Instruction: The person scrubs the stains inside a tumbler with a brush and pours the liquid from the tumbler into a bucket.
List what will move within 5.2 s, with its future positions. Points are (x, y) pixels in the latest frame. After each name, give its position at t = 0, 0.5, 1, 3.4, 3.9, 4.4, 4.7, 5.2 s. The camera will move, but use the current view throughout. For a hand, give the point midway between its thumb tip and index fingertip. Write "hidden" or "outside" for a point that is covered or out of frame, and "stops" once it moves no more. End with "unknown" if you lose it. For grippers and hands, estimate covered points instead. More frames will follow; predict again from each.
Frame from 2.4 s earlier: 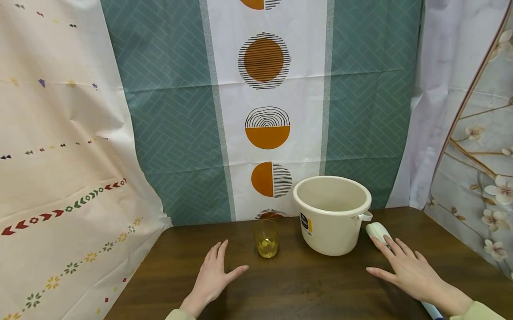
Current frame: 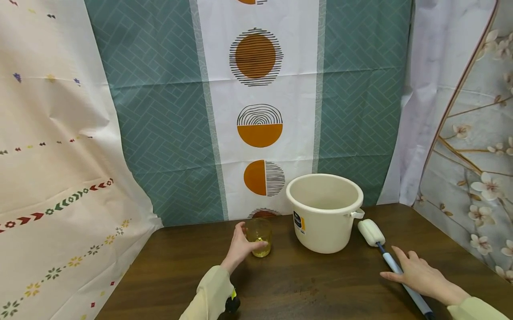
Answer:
amber glass tumbler: (259, 238) (259, 238) (259, 238) (279, 264) (283, 270) (286, 274) stops
sponge brush with blue handle: (389, 259) (389, 259) (389, 259) (394, 258) (396, 243) (398, 227) (400, 216) (385, 212)
left hand: (253, 232) (255, 235) (256, 235) (276, 261) (279, 267) (281, 272) stops

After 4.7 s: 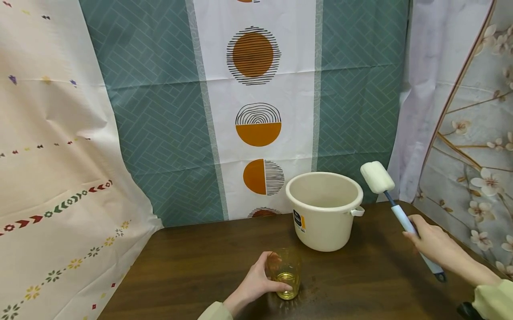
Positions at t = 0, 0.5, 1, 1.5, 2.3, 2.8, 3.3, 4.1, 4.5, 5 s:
sponge brush with blue handle: (399, 213) (384, 210) (369, 216) (352, 229) (340, 230) (331, 231) (326, 232) (313, 234) (310, 237) (304, 239)
right hand: (403, 228) (390, 220) (377, 225) (365, 232) (353, 225) (343, 223) (338, 220) (324, 223) (321, 225) (306, 228)

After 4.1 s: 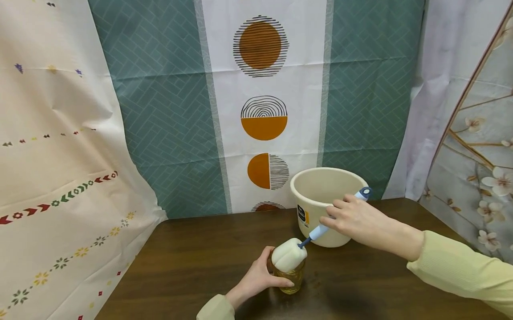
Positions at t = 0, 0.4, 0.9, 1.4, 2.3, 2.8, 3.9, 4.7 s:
sponge brush with blue handle: (318, 231) (315, 234) (308, 235) (303, 236) (305, 239) (303, 238) (303, 226) (305, 230)
right hand: (329, 220) (326, 222) (311, 225) (304, 227) (306, 228) (304, 227) (305, 218) (306, 218)

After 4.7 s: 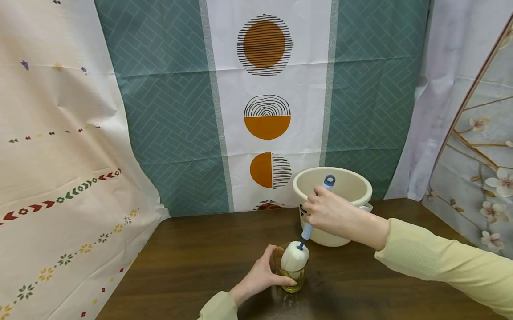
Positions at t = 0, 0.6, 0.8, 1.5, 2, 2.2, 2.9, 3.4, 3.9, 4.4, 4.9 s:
sponge brush with blue handle: (309, 228) (307, 231) (307, 231) (310, 223) (315, 222) (316, 223) (318, 229) (315, 229) (314, 224) (317, 224) (320, 226)
right hand: (310, 217) (308, 219) (308, 219) (314, 213) (319, 212) (320, 213) (325, 217) (322, 217) (319, 212) (324, 213) (329, 213)

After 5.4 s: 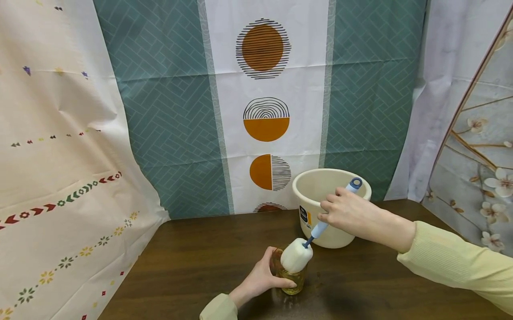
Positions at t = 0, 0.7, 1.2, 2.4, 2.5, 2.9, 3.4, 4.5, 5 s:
sponge brush with blue handle: (320, 228) (318, 231) (313, 230) (316, 227) (317, 227) (316, 228) (314, 230) (310, 237) (307, 240)
right hand: (328, 217) (324, 219) (321, 217) (323, 217) (323, 217) (322, 218) (321, 219) (313, 226) (308, 228)

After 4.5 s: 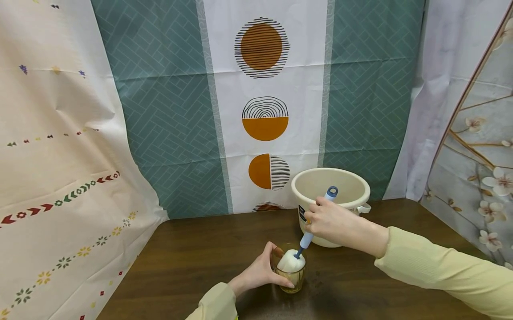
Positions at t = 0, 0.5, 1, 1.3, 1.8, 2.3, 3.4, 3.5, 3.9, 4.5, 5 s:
sponge brush with blue handle: (309, 236) (306, 239) (306, 239) (307, 240) (307, 235) (307, 228) (313, 223) stops
right hand: (312, 225) (307, 228) (307, 227) (307, 227) (308, 223) (311, 217) (317, 213) stops

